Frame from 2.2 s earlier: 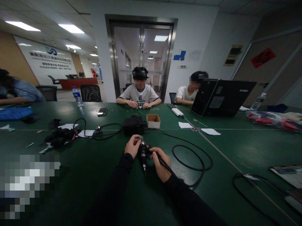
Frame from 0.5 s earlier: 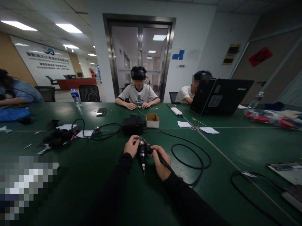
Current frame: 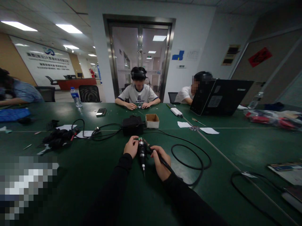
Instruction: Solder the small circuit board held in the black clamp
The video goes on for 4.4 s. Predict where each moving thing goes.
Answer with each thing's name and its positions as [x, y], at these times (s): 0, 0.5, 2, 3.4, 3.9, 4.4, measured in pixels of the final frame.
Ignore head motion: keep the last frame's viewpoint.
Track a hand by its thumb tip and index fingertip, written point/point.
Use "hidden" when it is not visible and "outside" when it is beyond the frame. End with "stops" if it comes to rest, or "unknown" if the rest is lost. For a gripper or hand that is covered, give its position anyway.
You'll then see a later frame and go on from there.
left hand: [137, 141]/[138, 138] [137, 142]/[139, 140] [147, 154]/[142, 143] unknown

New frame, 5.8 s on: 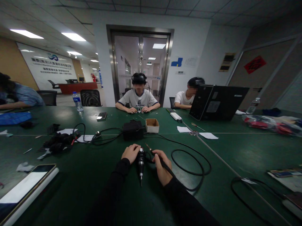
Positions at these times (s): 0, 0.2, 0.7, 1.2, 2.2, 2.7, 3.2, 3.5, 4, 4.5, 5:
black corded soldering iron: [159, 159] [160, 159] [158, 159] [157, 160] [153, 161] stops
right hand: [156, 154]/[153, 153] [155, 154]/[152, 153] [155, 155]/[151, 154] [154, 157]/[150, 156] [149, 159]/[146, 157] stops

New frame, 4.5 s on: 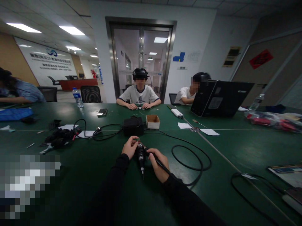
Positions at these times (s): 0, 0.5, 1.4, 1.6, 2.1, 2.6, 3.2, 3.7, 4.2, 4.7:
black corded soldering iron: [155, 156] [155, 156] [156, 156] [156, 156] [157, 156] [157, 156] [157, 155] [160, 155] [166, 161] [167, 161]
left hand: [138, 142]/[138, 139] [138, 142]/[138, 139] [138, 142]/[139, 139] [138, 142]/[139, 139] [139, 142]/[138, 141] [138, 141]/[137, 140] [138, 142]/[137, 141] [135, 145]/[137, 143] [133, 153]/[137, 146] [133, 153]/[137, 147]
right hand: [150, 154]/[147, 152] [150, 154]/[147, 153] [151, 153]/[147, 152] [151, 154]/[147, 152] [152, 153]/[148, 152] [152, 153]/[148, 152] [152, 152]/[148, 151] [156, 151]/[153, 149] [162, 155]/[159, 153] [162, 155]/[159, 153]

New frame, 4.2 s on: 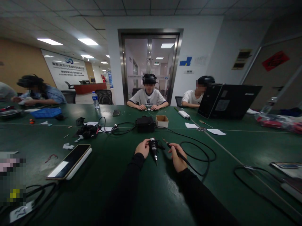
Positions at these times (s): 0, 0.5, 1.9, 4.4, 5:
left hand: [147, 145]/[150, 140] [146, 146]/[150, 141] [159, 145]/[152, 139] unknown

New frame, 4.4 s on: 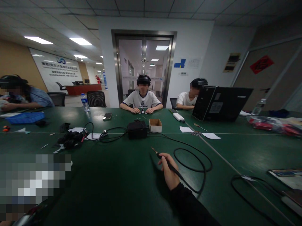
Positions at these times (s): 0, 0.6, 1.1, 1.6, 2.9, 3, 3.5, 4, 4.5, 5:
black corded soldering iron: [166, 161] [165, 162] [165, 162] [167, 160] [169, 159] [169, 158] [163, 155] [160, 155] stops
black electric screwdriver with circuit board: hidden hidden [107, 184] [143, 162] [148, 156] stops
right hand: [162, 156]/[159, 156] [161, 156]/[158, 156] [162, 156]/[159, 156] [163, 155]/[160, 154] [166, 154]/[163, 152] [166, 154]/[163, 153] [160, 150]/[157, 148] [156, 153]/[153, 151] stops

